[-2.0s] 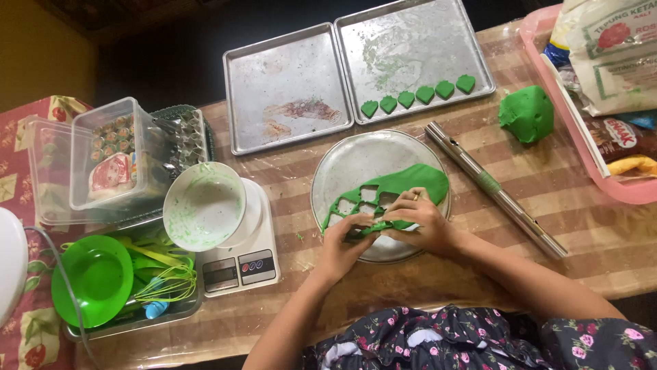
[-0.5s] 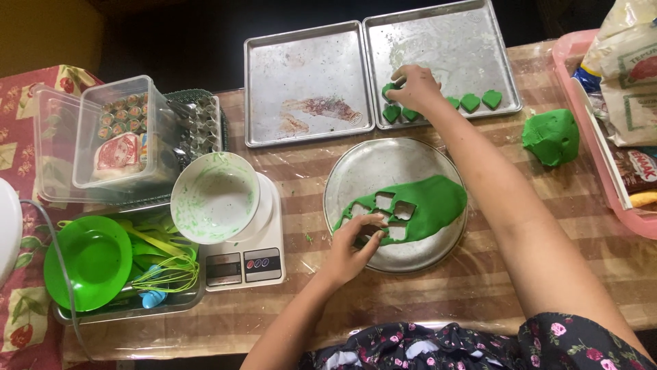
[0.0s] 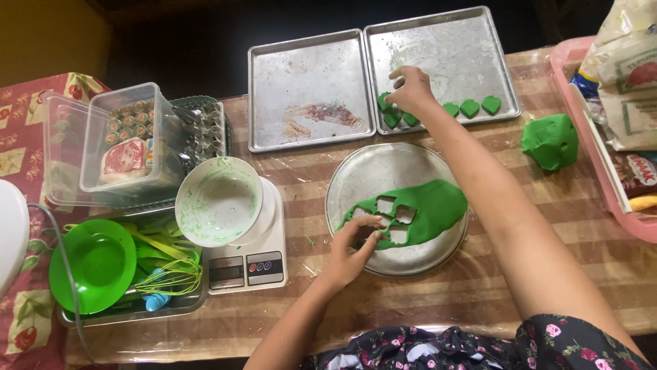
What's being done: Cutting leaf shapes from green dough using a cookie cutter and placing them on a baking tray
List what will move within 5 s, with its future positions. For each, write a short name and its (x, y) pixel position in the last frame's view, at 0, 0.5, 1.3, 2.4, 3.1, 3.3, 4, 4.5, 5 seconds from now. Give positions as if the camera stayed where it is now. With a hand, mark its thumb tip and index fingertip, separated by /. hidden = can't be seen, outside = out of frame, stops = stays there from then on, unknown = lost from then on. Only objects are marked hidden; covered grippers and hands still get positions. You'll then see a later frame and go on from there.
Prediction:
green dough leaf piece: (385, 101) (384, 102) (357, 207) (365, 212) (363, 231) stops
small metal leaf cookie cutter: (397, 85) (391, 91) (370, 205) (389, 211) (389, 222) (389, 225) stops
left hand: (377, 234)/(379, 221) (373, 230)/(377, 218) (352, 217)/(358, 215) (360, 217)/(365, 219) (358, 241)/(370, 228) (356, 245)/(372, 229) (357, 241)/(367, 230) (359, 243)/(368, 233) (361, 244)/(369, 233)
right hand: (384, 99)/(391, 79) (385, 104)/(386, 85) (361, 210)/(352, 184) (375, 219)/(362, 207) (367, 236)/(356, 222) (368, 240)/(355, 226) (372, 236)/(361, 225) (374, 236)/(364, 225) (374, 235)/(366, 227)

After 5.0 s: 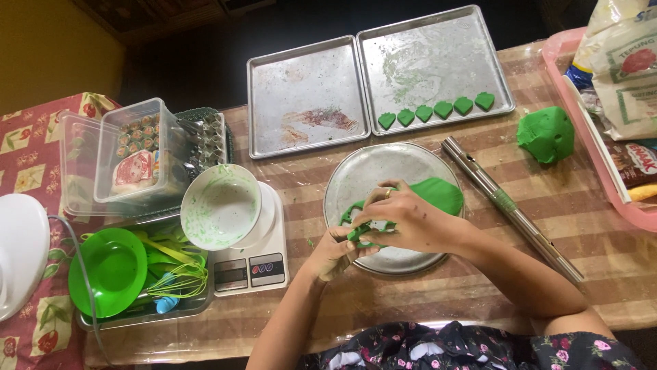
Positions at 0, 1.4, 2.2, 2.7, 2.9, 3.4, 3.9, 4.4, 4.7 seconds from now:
right hand: (364, 234)/(355, 227) (365, 237)/(354, 227) (364, 242)/(359, 230) (364, 248)/(358, 237) stops

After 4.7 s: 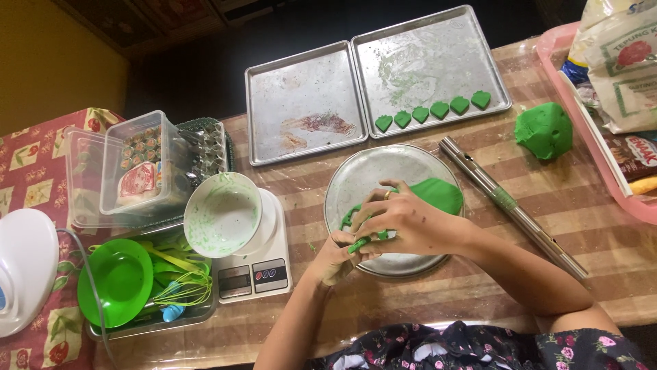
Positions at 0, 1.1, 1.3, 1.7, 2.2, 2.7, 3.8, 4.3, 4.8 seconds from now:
green dough leaf piece: (358, 245) (356, 247) (356, 248) (359, 235) (377, 96) (375, 105) stops
small metal leaf cookie cutter: (384, 235) (385, 237) (385, 237) (385, 225) (390, 87) (389, 89) (384, 93) (390, 142) (397, 201)
left hand: (357, 251)/(361, 245) (350, 255)/(369, 239) (349, 256)/(370, 236) (346, 245)/(368, 230) (342, 232)/(363, 215) (340, 228)/(364, 211) (334, 219)/(363, 211) (334, 219)/(364, 210) (321, 207)/(329, 212)
right hand: (359, 253)/(356, 242) (360, 256)/(355, 242) (361, 255)/(355, 244) (364, 244)/(359, 237) (376, 98)/(382, 95) (377, 98)/(379, 93) (371, 107)/(375, 90) (367, 111)/(373, 90) (383, 213)/(377, 189)

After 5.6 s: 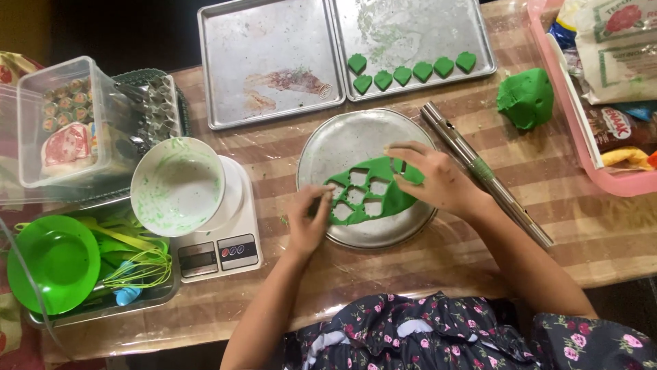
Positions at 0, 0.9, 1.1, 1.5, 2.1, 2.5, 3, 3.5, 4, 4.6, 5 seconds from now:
left hand: (330, 193)/(335, 187) (344, 203)/(351, 194) (347, 204)/(352, 198) (371, 200)/(378, 193) (381, 180)/(384, 158) (385, 181)/(383, 159) (387, 180)/(384, 161) (388, 189)/(384, 156) (401, 219)/(385, 171) (406, 224)/(386, 171) (403, 228)/(385, 171)
right hand: (394, 178)/(383, 154) (396, 173)/(396, 163) (398, 172)/(397, 166) (398, 171)/(397, 166) (402, 170)/(399, 164) (403, 168)/(402, 165) (402, 168)/(400, 165) (400, 169)/(397, 162) (398, 174)/(400, 168) (398, 171)/(399, 167) (400, 168)/(401, 168)

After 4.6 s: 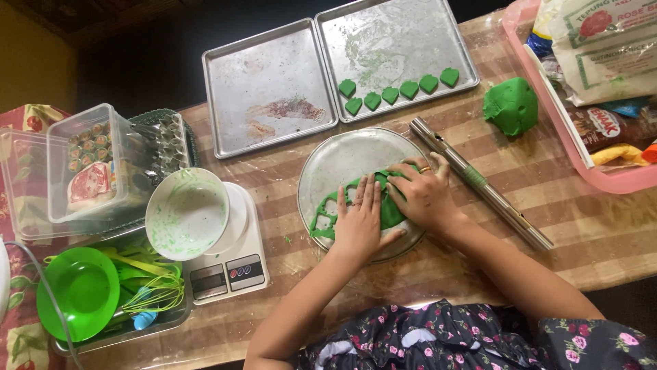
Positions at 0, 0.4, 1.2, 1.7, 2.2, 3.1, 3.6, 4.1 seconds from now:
right hand: (388, 184)/(389, 181) (389, 181)/(391, 181) (390, 184)/(391, 182) (392, 182)/(392, 180) (399, 175)/(399, 173) (396, 176)/(397, 175) stops

